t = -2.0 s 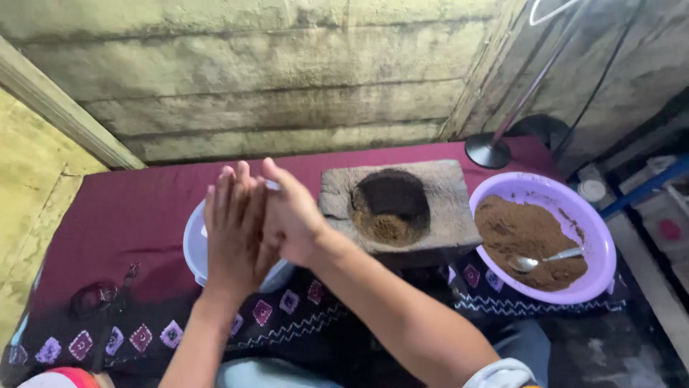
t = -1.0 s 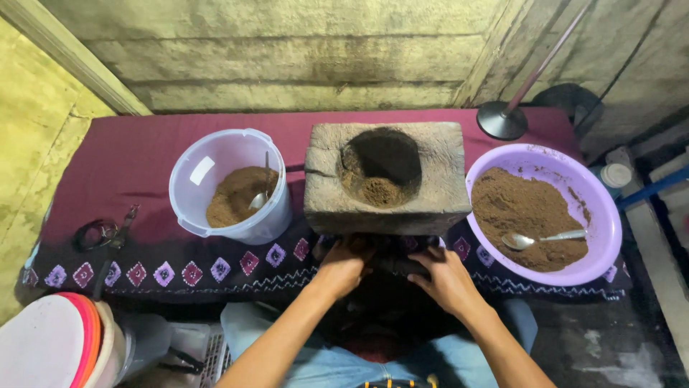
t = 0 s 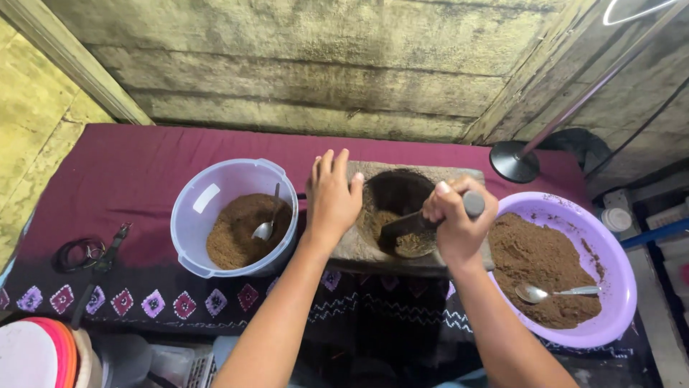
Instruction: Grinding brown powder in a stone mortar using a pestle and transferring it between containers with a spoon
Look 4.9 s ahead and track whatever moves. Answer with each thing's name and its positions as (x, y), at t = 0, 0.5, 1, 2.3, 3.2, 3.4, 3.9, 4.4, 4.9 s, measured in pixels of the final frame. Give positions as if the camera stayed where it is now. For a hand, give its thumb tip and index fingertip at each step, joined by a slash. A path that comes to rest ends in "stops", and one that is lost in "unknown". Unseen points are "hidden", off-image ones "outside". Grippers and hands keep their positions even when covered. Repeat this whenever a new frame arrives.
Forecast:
dark pestle with rounded handle: (424, 220) (409, 216) (414, 226) (427, 223) (400, 203) (421, 198) (426, 193) (429, 178) (399, 194)
left hand: (361, 177)/(347, 153) (347, 177)/(339, 153) stops
right hand: (437, 186)/(447, 210) (423, 180)/(430, 203) (417, 183)/(418, 212) (452, 191)/(450, 211) (415, 167)/(420, 192) (442, 157)/(444, 185) (452, 165)/(452, 180) (466, 137)/(471, 164) (424, 154)/(429, 176)

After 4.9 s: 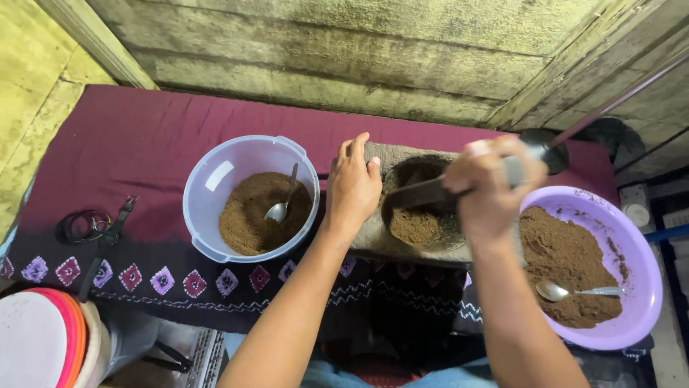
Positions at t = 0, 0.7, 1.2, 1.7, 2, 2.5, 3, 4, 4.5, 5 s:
dark pestle with rounded handle: (446, 190) (469, 182) (442, 174) (446, 192) (434, 186) (447, 188) (452, 175) (459, 173) (457, 170) (446, 179)
left hand: (373, 162)/(367, 137) (376, 161)/(368, 137) (492, 171)/(445, 126) (453, 142)/(433, 182) (467, 159)/(457, 187) (487, 160)/(473, 188) (491, 138)/(477, 167) (502, 138)/(477, 174) (506, 134)/(483, 167) (484, 132)/(466, 169)
right hand: (475, 145)/(479, 170) (500, 126)/(494, 162) (499, 127)/(465, 112) (478, 201)/(483, 168) (476, 201)/(481, 168) (479, 199)/(482, 167) (479, 197)/(482, 167) (474, 198)/(482, 167) stops

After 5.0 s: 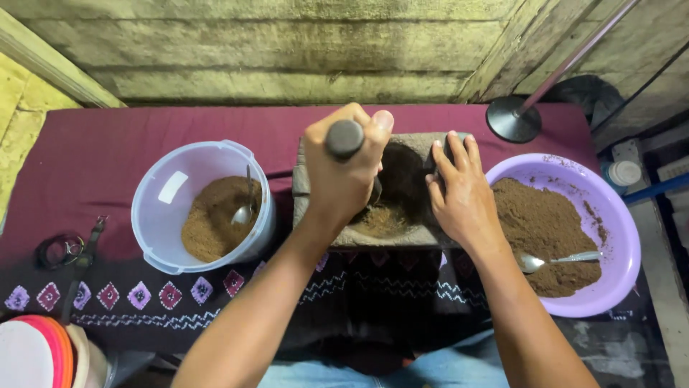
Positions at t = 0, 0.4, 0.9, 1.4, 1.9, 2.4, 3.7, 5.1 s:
dark pestle with rounded handle: (357, 166) (358, 177) (368, 181) (360, 168) (375, 148) (368, 166) (362, 177) (359, 181)
left hand: (387, 112)/(378, 153) (383, 131)/(379, 163) (398, 145)/(387, 179) (387, 119)/(383, 155) (409, 109)/(395, 144) (403, 127)/(389, 164) (390, 139)/(381, 173) (396, 146)/(384, 180)

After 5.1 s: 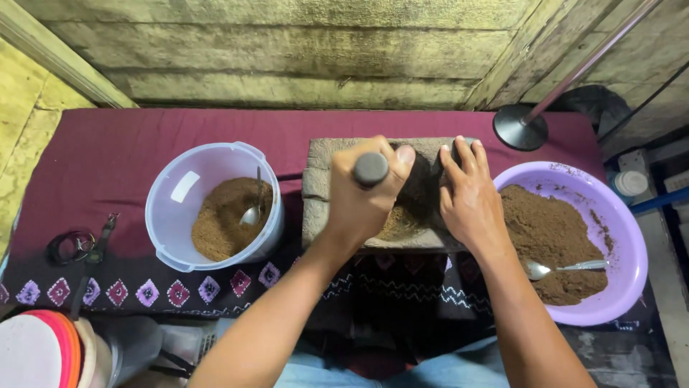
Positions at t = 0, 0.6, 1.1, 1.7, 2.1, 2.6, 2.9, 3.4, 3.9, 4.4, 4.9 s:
dark pestle with rounded handle: (374, 182) (382, 183) (371, 190) (382, 156) (384, 167) (399, 163) (370, 203) (367, 206) (403, 195) (372, 193) (381, 182)
left hand: (411, 148)/(398, 182) (412, 152)/(403, 180) (394, 146)/(390, 181) (425, 113)/(408, 152) (413, 126)/(399, 159) (441, 135)/(420, 164) (405, 177)/(388, 210) (398, 181)/(387, 213) (440, 170)/(425, 197) (397, 161)/(386, 194) (411, 149)/(399, 181)
right hand: (448, 188)/(442, 150) (445, 185)/(443, 150) (444, 184)/(444, 149) (448, 186)/(443, 150) (450, 188)/(443, 150) (446, 187)/(442, 150) (446, 187)/(442, 151) (440, 169)/(460, 140) (444, 173)/(463, 139) (438, 172)/(462, 138) (438, 172)/(461, 136)

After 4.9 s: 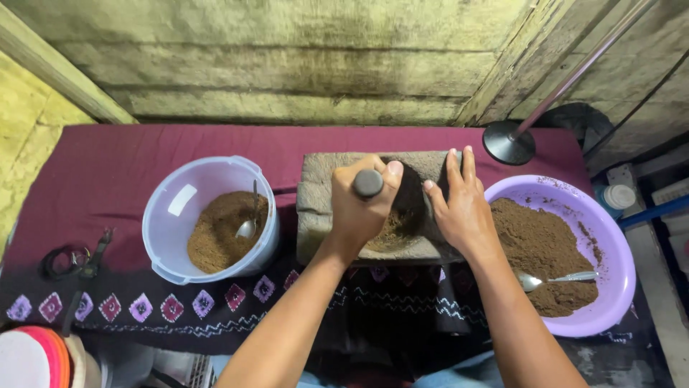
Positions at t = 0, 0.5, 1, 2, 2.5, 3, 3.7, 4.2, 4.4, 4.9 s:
dark pestle with rounded handle: (371, 195) (362, 187) (377, 185) (373, 182) (374, 195) (363, 196) (425, 207) (441, 199) (403, 210) (400, 213)
left hand: (400, 164)/(389, 194) (385, 149)/(378, 179) (410, 151)/(397, 183) (405, 148)/(391, 178) (409, 163)/(395, 194) (396, 154)/(386, 189) (371, 148)/(368, 132) (329, 149)/(321, 148) (330, 154)/(325, 154) (330, 153)/(328, 154)
right hand: (428, 185)/(450, 151) (428, 188)/(450, 153) (437, 183)/(450, 152) (434, 186)/(449, 153) (434, 188)/(450, 154) (436, 187)/(450, 153) (470, 159)/(467, 172) (488, 174)/(493, 189) (426, 170)/(429, 195) (426, 180)/(432, 201)

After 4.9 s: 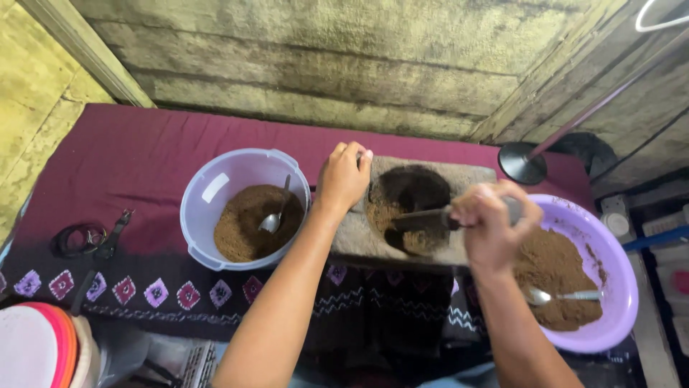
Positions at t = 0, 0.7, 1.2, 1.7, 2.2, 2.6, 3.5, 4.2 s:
dark pestle with rounded handle: (449, 218) (426, 214) (448, 218) (439, 222) (437, 218) (439, 214) (450, 202) (426, 207)
right hand: (479, 188)/(482, 209) (448, 179)/(450, 203) (474, 186)/(475, 211) (462, 192)/(467, 216) (464, 194)/(468, 216) (469, 189)/(471, 209) (488, 191)/(496, 211) (441, 175)/(446, 205)

